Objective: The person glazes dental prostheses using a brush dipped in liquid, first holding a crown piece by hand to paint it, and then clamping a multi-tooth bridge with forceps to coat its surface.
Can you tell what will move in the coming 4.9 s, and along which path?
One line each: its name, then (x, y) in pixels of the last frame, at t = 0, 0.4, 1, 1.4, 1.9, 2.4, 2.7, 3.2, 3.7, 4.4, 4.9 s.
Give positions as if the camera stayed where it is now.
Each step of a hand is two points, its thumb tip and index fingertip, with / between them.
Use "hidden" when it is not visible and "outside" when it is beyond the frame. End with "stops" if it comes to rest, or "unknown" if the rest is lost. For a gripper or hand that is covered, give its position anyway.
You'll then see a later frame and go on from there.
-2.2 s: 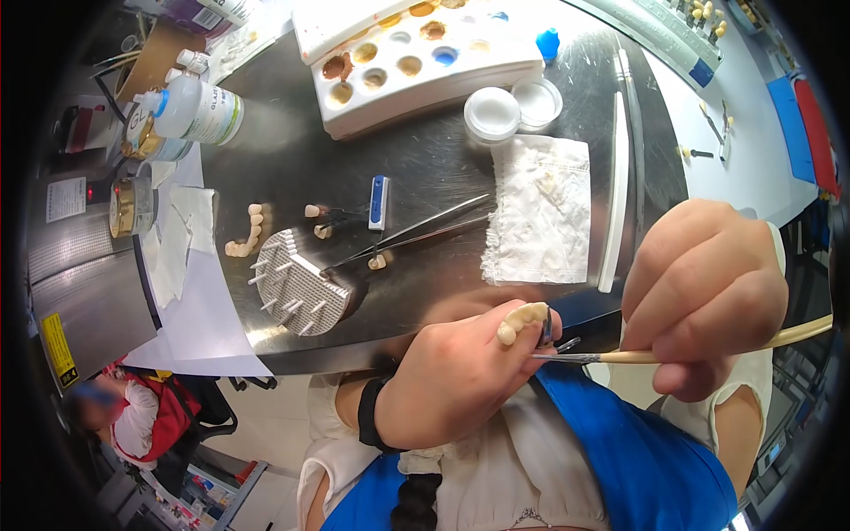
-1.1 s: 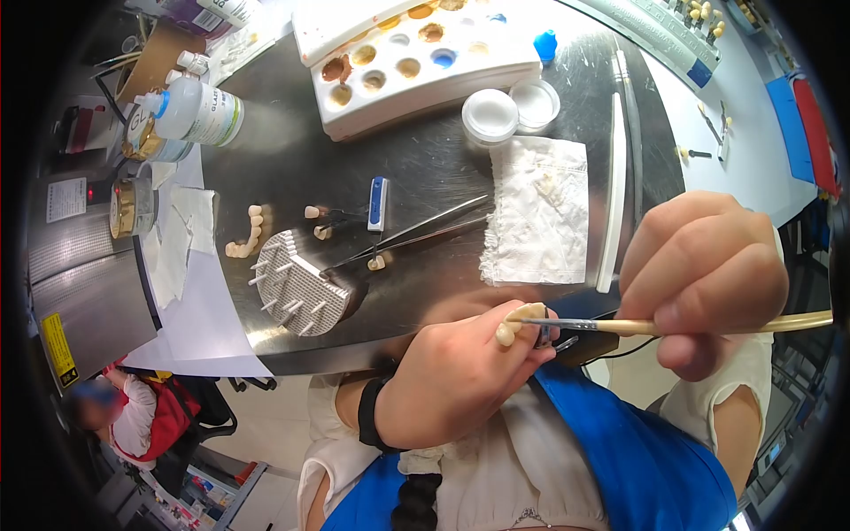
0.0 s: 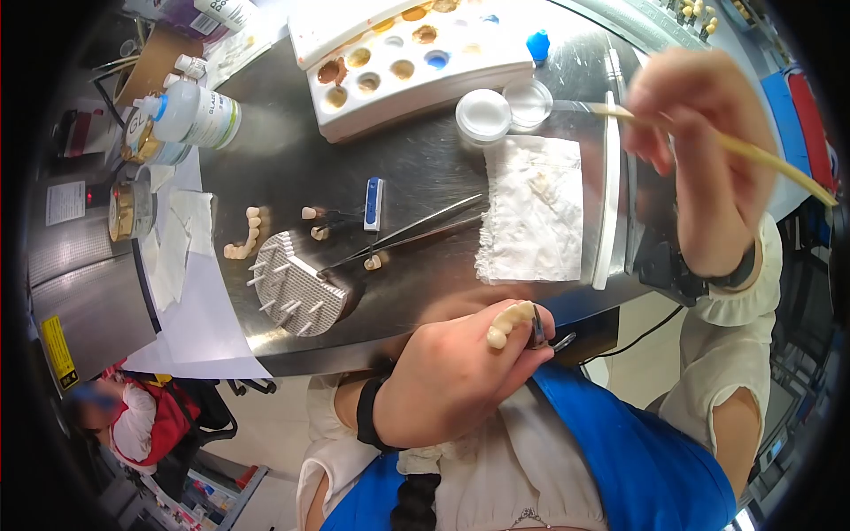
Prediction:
thin wooden-handled brush: (657, 123) (648, 113) (666, 315) (665, 317) (666, 320) (666, 324) (663, 321) (656, 323) (658, 331) (659, 321) (683, 156)
multi-tooth dental bridge: (507, 320) (523, 333) (508, 328) (507, 328) (503, 325) stops
right hand: (681, 106)/(647, 104) (601, 102)/(575, 109) (665, 355)/(702, 298) (651, 357)/(686, 309) (651, 371)/(681, 314) (645, 370)/(682, 318) (642, 365)/(677, 314) (636, 365)/(673, 313) (649, 370)/(675, 322) (655, 368)/(678, 314) (710, 159)/(690, 142)

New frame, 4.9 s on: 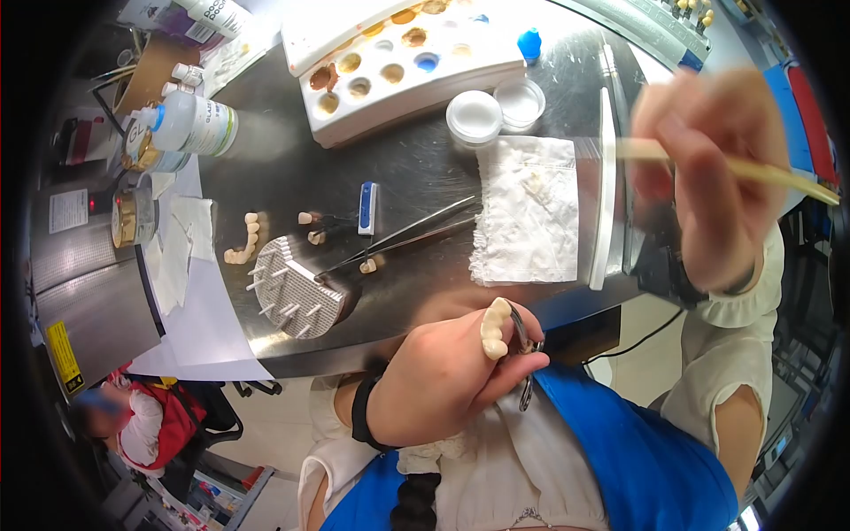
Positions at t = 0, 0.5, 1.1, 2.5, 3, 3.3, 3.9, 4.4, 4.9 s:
thin wooden-handled brush: (671, 153) (645, 114) (652, 287) (649, 285) (653, 292) (646, 304) (643, 119) (673, 139) (646, 277)
multi-tooth dental bridge: (494, 328) (490, 328) (493, 334) (489, 331) (489, 329) (485, 329) (467, 320) stops
left hand: (545, 362)/(529, 340) (543, 363)/(521, 348) (542, 363)/(529, 340) (543, 360)/(521, 344) (542, 363)/(514, 351) (542, 361)/(512, 348) (531, 362)/(514, 343) (532, 362)/(510, 348) (529, 362)/(503, 348)
right hand: (698, 155)/(680, 137) (590, 109)/(582, 103) (666, 343)/(683, 258) (661, 329)/(680, 263) (660, 337)/(682, 274) (658, 356)/(686, 283) (597, 111)/(567, 106) (633, 117)/(597, 101) (654, 322)/(680, 252)

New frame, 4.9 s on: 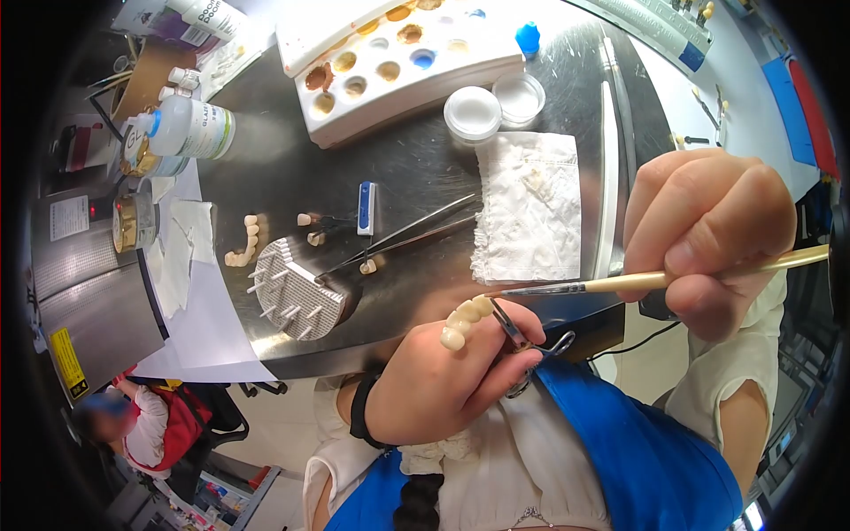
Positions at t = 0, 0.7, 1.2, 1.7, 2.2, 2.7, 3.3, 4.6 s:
thin wooden-handled brush: (651, 280) (654, 291) (661, 321) (663, 121) (651, 118) (651, 303) (646, 306) (650, 312)
multi-tooth dental bridge: (462, 319) (469, 318) (474, 319) (460, 301) (465, 295) (469, 299) (473, 298) (479, 300)
left hand: (532, 363)/(505, 349) (534, 363)/(513, 346) (535, 361)/(515, 343) (516, 350)/(525, 341) (521, 349)/(525, 344) (527, 352)/(526, 342) (528, 352)/(532, 342) (532, 359)/(519, 347)
right hand: (659, 327)/(686, 253) (664, 345)/(695, 285) (653, 383)/(678, 317) (632, 103)/(600, 94) (604, 107)/(581, 108) (660, 351)/(700, 284) (638, 364)/(681, 303) (640, 368)/(675, 307)

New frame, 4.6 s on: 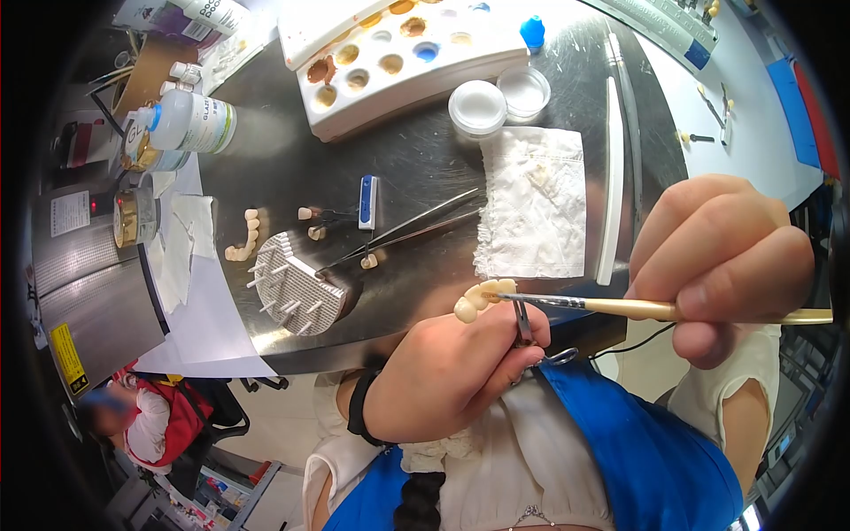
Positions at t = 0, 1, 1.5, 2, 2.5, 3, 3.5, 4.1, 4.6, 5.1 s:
thin wooden-handled brush: (657, 311) (655, 310) (664, 322) (661, 308) (661, 323) (667, 192) (659, 143) (669, 141) (664, 101) (674, 113)
multi-tooth dental bridge: (482, 296) (484, 295) (486, 297) (486, 296) (487, 295) (478, 301) (491, 308) (516, 324) (477, 331) (502, 271)
ring-handled locking forceps: (526, 337) (528, 336) (528, 338) (528, 337) (528, 337) (524, 337) (528, 344) (537, 343) (530, 342) (511, 347)
left hand: (535, 357)/(522, 344) (535, 358)/(520, 340) (538, 356)/(527, 331) (536, 358)/(522, 336) (538, 356)/(526, 335) (531, 351)/(534, 336) (512, 354)/(537, 337) (521, 355)/(538, 337) (524, 357)/(542, 341) (523, 360)/(522, 340)
right hand: (646, 368)/(683, 306) (649, 376)/(682, 305) (651, 385)/(679, 320) (661, 378)/(686, 313) (655, 374)/(685, 313) (666, 175)/(663, 165) (634, 135)/(631, 129) (736, 136)/(690, 124) (621, 92)/(593, 90) (675, 108)/(639, 91)

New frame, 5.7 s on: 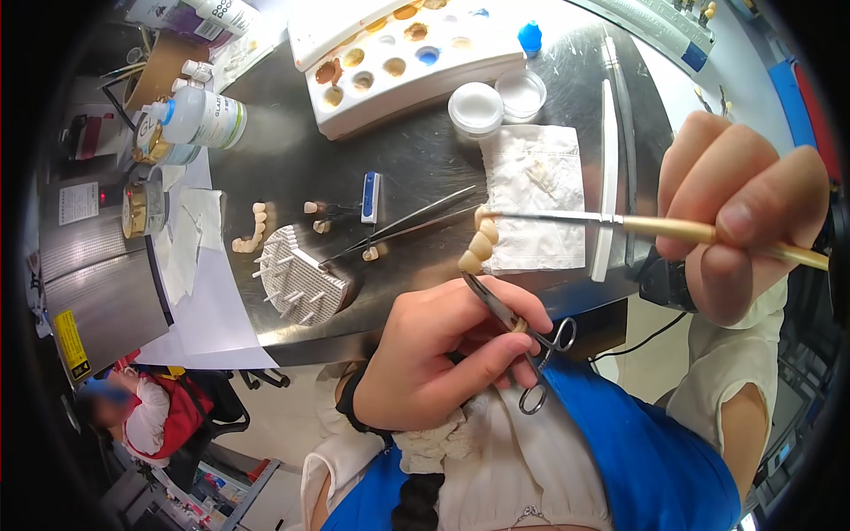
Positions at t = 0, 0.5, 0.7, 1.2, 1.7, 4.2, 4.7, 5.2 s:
thin wooden-handled brush: (671, 228) (650, 130) (647, 125) (654, 223) (638, 264) (659, 296) (656, 277) (650, 280)
multi-tooth dental bridge: (482, 242) (464, 234) (469, 235) (468, 235) (472, 237) (480, 245) stops
left hand: (515, 336)/(535, 318) (513, 334)/(521, 333) (514, 333)/(526, 332) (512, 335)/(528, 331) stops
right hand: (698, 280)/(720, 222) (608, 126)/(605, 111) (597, 123)/(593, 109) (680, 258)/(697, 191) (636, 313)/(674, 262) (643, 332)/(680, 291) (640, 327)/(674, 282) (643, 334)/(680, 286)

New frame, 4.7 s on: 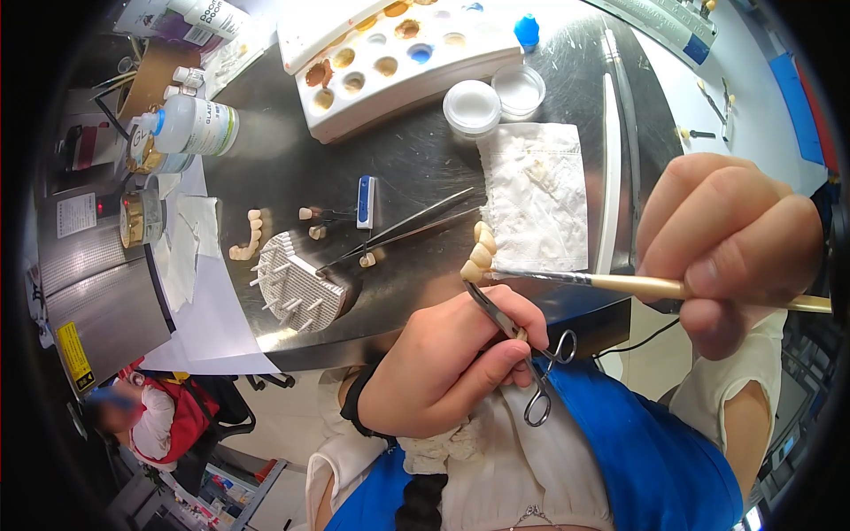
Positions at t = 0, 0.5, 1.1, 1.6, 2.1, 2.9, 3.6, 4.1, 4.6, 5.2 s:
thin wooden-handled brush: (660, 288) (654, 292) (658, 288) (656, 297) (660, 320) (669, 151) (653, 111) (663, 240) (659, 277) (654, 122)
multi-tooth dental bridge: (481, 252) (481, 252) (481, 253) (482, 252) (483, 254) (420, 226) (439, 238) (460, 248) (466, 252) (472, 257)
ring-handled locking forceps: (515, 333) (516, 333) (516, 334) (517, 333) (516, 335) (483, 319) (499, 325) (507, 330) (507, 333) (508, 337)
left hand: (517, 343)/(532, 343) (516, 343)/(532, 342) (516, 344)/(532, 343) (518, 344)/(532, 344) (517, 345)/(534, 342) (478, 331)/(503, 329) (501, 335)/(521, 331) (506, 341)/(529, 341) unknown
right hand: (643, 339)/(679, 295) (645, 347)/(686, 299) (661, 341)/(692, 291) (648, 348)/(681, 301) (647, 359)/(676, 312) (680, 134)/(661, 131) (600, 102)/(580, 99) (726, 291)/(726, 210) (682, 327)/(699, 255) (595, 118)/(602, 104)

